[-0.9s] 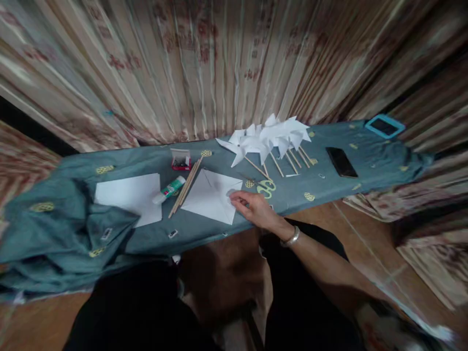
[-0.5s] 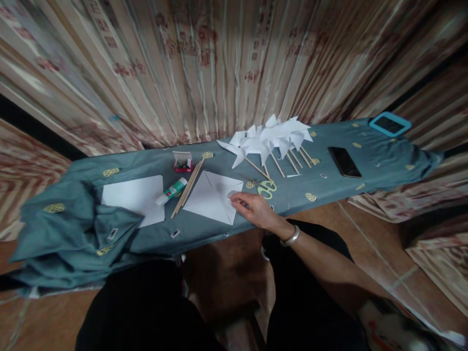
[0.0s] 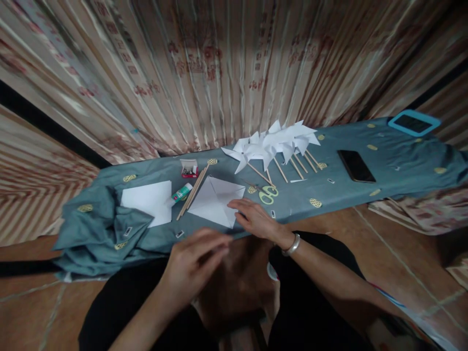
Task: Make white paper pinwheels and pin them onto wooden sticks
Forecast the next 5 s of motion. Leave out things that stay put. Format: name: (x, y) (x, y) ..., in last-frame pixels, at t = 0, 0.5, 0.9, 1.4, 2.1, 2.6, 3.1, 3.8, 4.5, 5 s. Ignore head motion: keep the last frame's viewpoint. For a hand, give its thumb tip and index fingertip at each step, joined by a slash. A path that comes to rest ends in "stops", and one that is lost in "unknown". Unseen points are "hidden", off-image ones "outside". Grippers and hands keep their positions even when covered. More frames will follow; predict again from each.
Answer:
right hand: (237, 213)/(226, 207) (234, 228)/(225, 208) (228, 219)/(224, 207) (223, 208)/(221, 209) (225, 209)/(219, 208) (225, 209)/(218, 207) (226, 209)/(216, 202) (226, 211)/(215, 204) (233, 225)/(228, 210) (241, 199)/(237, 186)

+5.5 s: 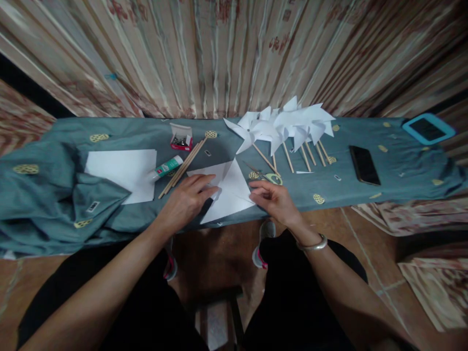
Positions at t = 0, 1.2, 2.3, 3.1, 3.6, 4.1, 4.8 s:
left hand: (207, 195)/(218, 191) (213, 219)/(217, 214) (214, 215)/(222, 208) (214, 215)/(222, 208) (215, 215)/(220, 209) (215, 214)/(220, 210) (201, 190)/(208, 189)
right hand: (250, 195)/(247, 187) (235, 214)/(225, 210) (227, 203)/(224, 200) (230, 203)/(217, 195) (221, 204)/(211, 197) (240, 188)/(229, 173) (250, 192)/(244, 188)

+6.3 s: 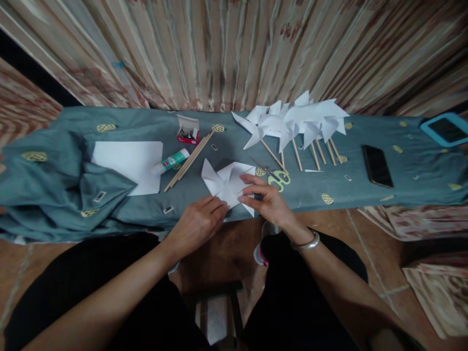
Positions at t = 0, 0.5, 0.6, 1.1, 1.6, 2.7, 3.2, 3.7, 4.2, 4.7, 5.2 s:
left hand: (224, 215)/(229, 209) (225, 213)/(231, 207) (224, 212)/(231, 207) (224, 210)/(232, 205) (224, 208)/(232, 205) (223, 208)/(232, 203) (223, 208)/(232, 203) (223, 211)/(231, 206) (222, 211)/(229, 208) (207, 189)/(215, 188) (231, 216)/(233, 208)
right hand: (239, 199)/(239, 199) (230, 194)/(230, 195) (231, 193)/(230, 194) (229, 193)/(230, 191) (228, 192)/(229, 191) (230, 191)/(226, 191) (232, 194)/(223, 190) (233, 198)/(220, 189) (247, 187)/(233, 175) (255, 184)/(252, 174) (252, 191)/(251, 192)

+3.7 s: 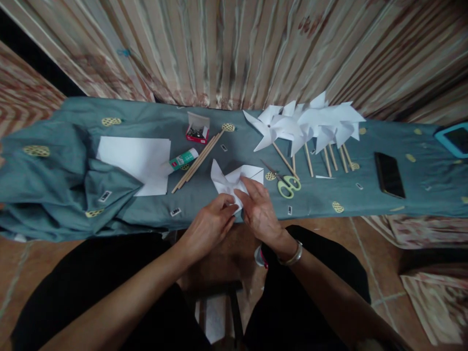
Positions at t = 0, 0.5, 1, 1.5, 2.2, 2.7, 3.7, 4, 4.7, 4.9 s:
left hand: (232, 215)/(240, 210) (231, 215)/(238, 212) (216, 191)/(224, 191) (240, 221)/(242, 213) (233, 218)/(239, 213) (235, 219)/(245, 212) (236, 217)/(245, 211) stops
right hand: (242, 202)/(229, 192) (258, 192)/(244, 178) (266, 188)/(262, 178) (263, 196)/(261, 196) (255, 203)/(251, 202) (245, 197)/(243, 198) (247, 199)/(239, 194) stops

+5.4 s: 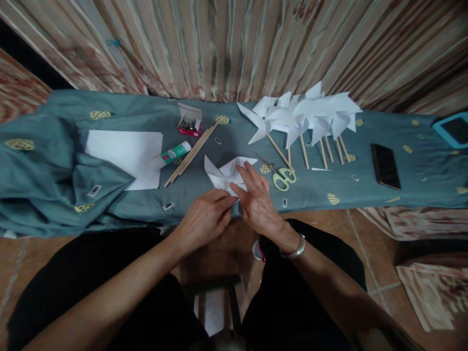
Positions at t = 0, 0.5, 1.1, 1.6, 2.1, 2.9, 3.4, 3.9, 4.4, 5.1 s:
left hand: (229, 210)/(238, 203) (205, 200)/(212, 194) (204, 190)/(207, 184) (208, 182)/(209, 178) (212, 181)/(211, 175) (228, 192)/(231, 188) (228, 190)/(230, 189) (228, 191)/(232, 187) (228, 194)/(232, 190) (229, 194)/(234, 191)
right hand: (239, 196)/(228, 189) (240, 200)/(227, 188) (237, 197)/(227, 188) (238, 196)/(227, 188) (238, 195)/(228, 187) (222, 214)/(227, 186) (219, 208)/(225, 187) (224, 209)/(226, 185) (231, 198)/(227, 186) (237, 190)/(226, 184)

